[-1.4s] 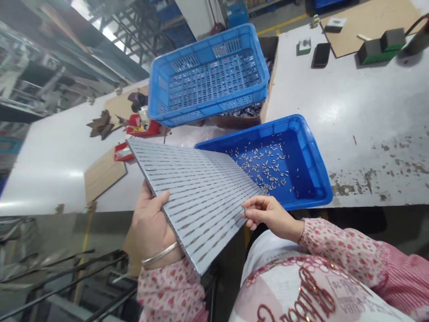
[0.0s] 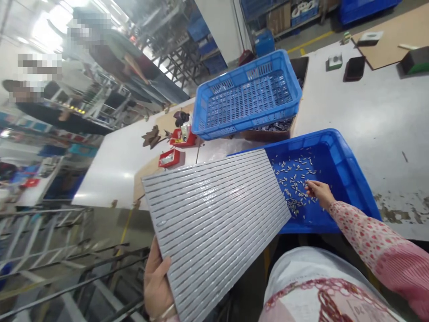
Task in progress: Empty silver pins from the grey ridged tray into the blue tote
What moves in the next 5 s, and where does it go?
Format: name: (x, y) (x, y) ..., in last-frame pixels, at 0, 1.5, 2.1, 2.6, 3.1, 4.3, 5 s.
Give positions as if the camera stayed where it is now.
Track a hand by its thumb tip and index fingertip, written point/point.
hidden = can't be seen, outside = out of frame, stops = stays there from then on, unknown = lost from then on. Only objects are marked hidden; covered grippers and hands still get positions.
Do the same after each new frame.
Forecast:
grey ridged tray: (214, 224) (193, 240) (200, 227) (208, 217) (211, 212) stops
left hand: (171, 252)/(157, 235) (193, 219)/(195, 184) (198, 203)/(202, 175) (211, 193)/(213, 167) (211, 190)/(213, 165) (209, 199)/(211, 167) (209, 197)/(211, 166)
right hand: (304, 182)/(304, 184) (205, 178)/(198, 182) (211, 170)/(209, 172) (221, 164)/(220, 165) (222, 161)/(216, 162) (230, 167)/(212, 169) (225, 165)/(214, 165)

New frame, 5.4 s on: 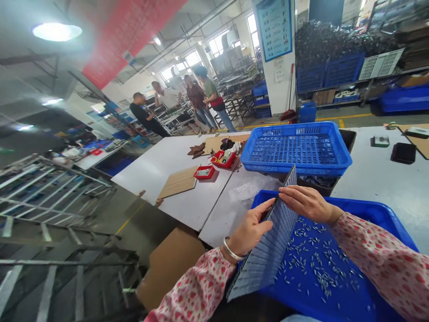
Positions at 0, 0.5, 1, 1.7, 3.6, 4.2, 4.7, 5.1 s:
grey ridged tray: (267, 240) (264, 243) (260, 242) (261, 241) hidden (229, 221) stops
small silver pin: hidden hidden hidden hidden (300, 264) (298, 259) (313, 265) (319, 267)
left hand: (274, 226)/(279, 199) (276, 222)/(278, 198) (279, 218)/(277, 198) (280, 218)/(278, 198) unknown
right hand: (287, 202)/(279, 198) (287, 202)/(280, 197) (286, 200)/(283, 194) (288, 198)/(286, 195) (302, 260)/(303, 262) (300, 261)/(299, 261) (314, 268)/(313, 268) (321, 269)/(321, 270)

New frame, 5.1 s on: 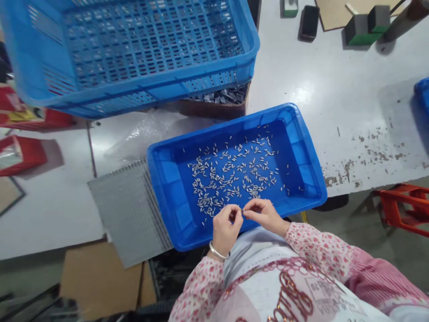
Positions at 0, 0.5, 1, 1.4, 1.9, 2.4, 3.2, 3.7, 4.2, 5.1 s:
small silver pin: (242, 211) (250, 205) (261, 192) hidden hidden hidden hidden hidden hidden hidden
loose pile of silver pins: (229, 176) (229, 176) (229, 176) (229, 176) (229, 174) (232, 174) (231, 173) (242, 177) (238, 178) (230, 172)
left hand: (238, 211)/(240, 215) (168, 222)/(170, 225) (120, 247)/(126, 250) (198, 207)/(198, 200) (233, 200)/(236, 195) (230, 191)/(233, 189) (247, 185)/(250, 178) (208, 162)/(209, 160) (209, 164)/(211, 164) (250, 190)/(256, 185)
right hand: (244, 214)/(244, 212) (253, 205)/(253, 204) (262, 193)/(262, 191) (297, 184)/(298, 183) stops

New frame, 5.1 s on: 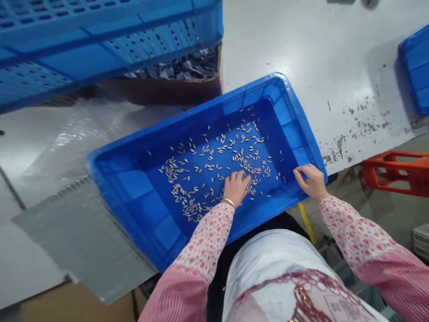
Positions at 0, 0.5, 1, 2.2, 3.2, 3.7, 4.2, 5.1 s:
loose pile of silver pins: (216, 170) (218, 168) (219, 169) (221, 176) (211, 173) (213, 171) (213, 172) (226, 170)
left hand: (243, 186)/(248, 180) (226, 186)/(226, 185) (222, 209)/(229, 205) (206, 227)/(207, 223) (250, 183)/(255, 170) (242, 170)/(248, 164) (229, 171)/(232, 165) (213, 156)/(206, 147)

